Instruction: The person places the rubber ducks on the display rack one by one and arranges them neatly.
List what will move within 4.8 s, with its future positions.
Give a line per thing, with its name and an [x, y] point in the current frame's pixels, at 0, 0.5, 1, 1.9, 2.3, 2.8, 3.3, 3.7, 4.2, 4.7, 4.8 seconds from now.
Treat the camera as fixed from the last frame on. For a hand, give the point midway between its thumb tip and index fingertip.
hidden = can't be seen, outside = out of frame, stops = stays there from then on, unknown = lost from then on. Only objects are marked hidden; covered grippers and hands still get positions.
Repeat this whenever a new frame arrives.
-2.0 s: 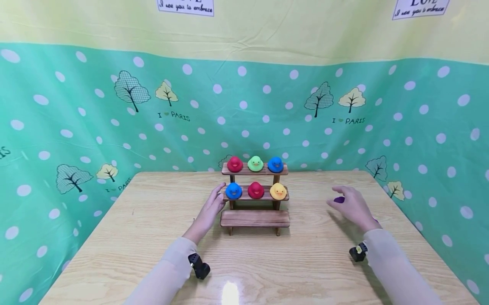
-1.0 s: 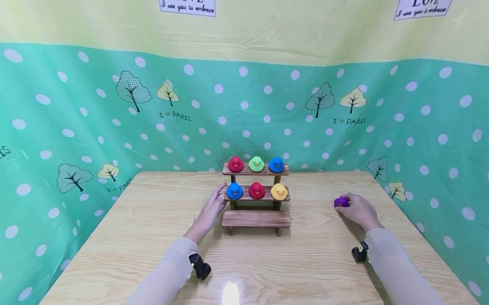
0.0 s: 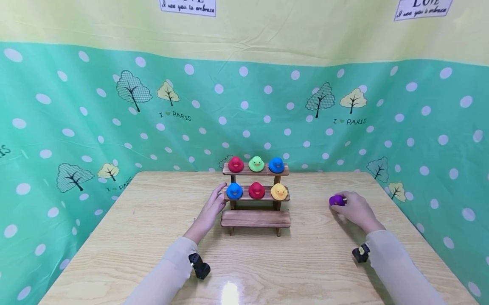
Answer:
purple rubber duck: [337, 201] [326, 202] [314, 205] [283, 219] [266, 219] [250, 220] [242, 217] [237, 218] stops
right hand: [333, 203] [323, 203] [311, 207] [279, 223] [261, 223] [244, 224] [235, 220] [231, 220] stops

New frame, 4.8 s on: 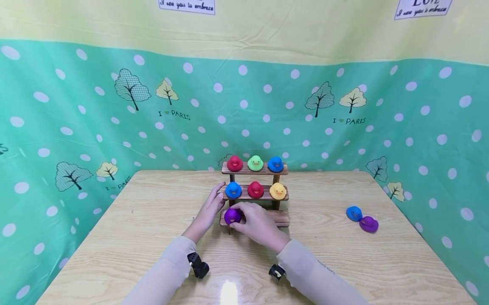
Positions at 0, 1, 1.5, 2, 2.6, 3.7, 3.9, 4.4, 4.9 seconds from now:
right hand: [227, 218] [236, 220] [253, 221] [280, 216] [320, 205] [353, 212] stops

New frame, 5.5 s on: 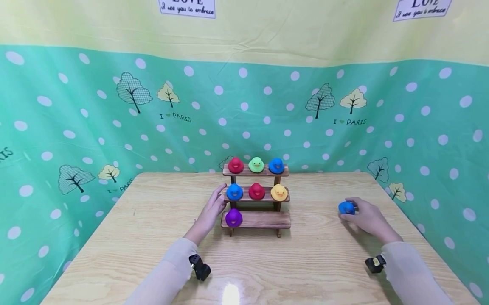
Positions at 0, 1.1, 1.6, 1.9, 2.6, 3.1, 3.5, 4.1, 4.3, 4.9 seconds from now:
blue rubber duck: [347, 208] [313, 213] [294, 219] [285, 221] [264, 220] [259, 218] stops
right hand: [344, 209] [310, 213] [289, 220] [279, 222] [258, 221] [252, 219] [251, 219] [251, 219] [251, 220] [256, 222]

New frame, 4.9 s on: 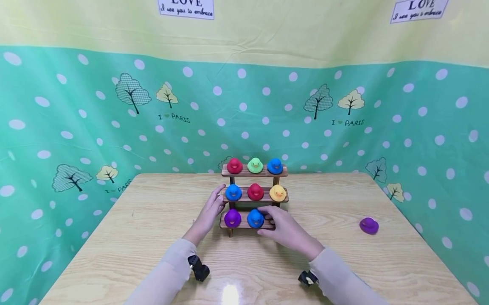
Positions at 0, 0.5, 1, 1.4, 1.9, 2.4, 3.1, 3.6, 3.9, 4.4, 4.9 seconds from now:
right hand: [255, 222] [269, 222] [293, 219] [323, 214] [352, 213] [364, 214] [371, 219] [372, 224] [371, 224] [369, 224] [363, 224]

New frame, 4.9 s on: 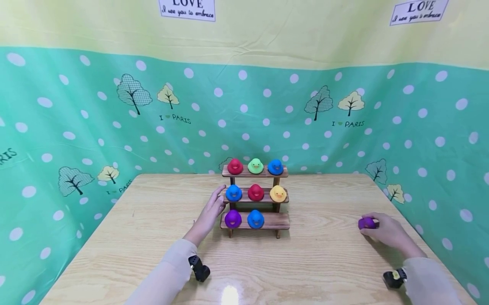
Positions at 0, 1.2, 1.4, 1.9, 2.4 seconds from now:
purple rubber duck: [368, 224] [321, 218] [314, 218] [293, 220] [281, 220]
right hand: [363, 225] [318, 220] [311, 220] [288, 222] [276, 222]

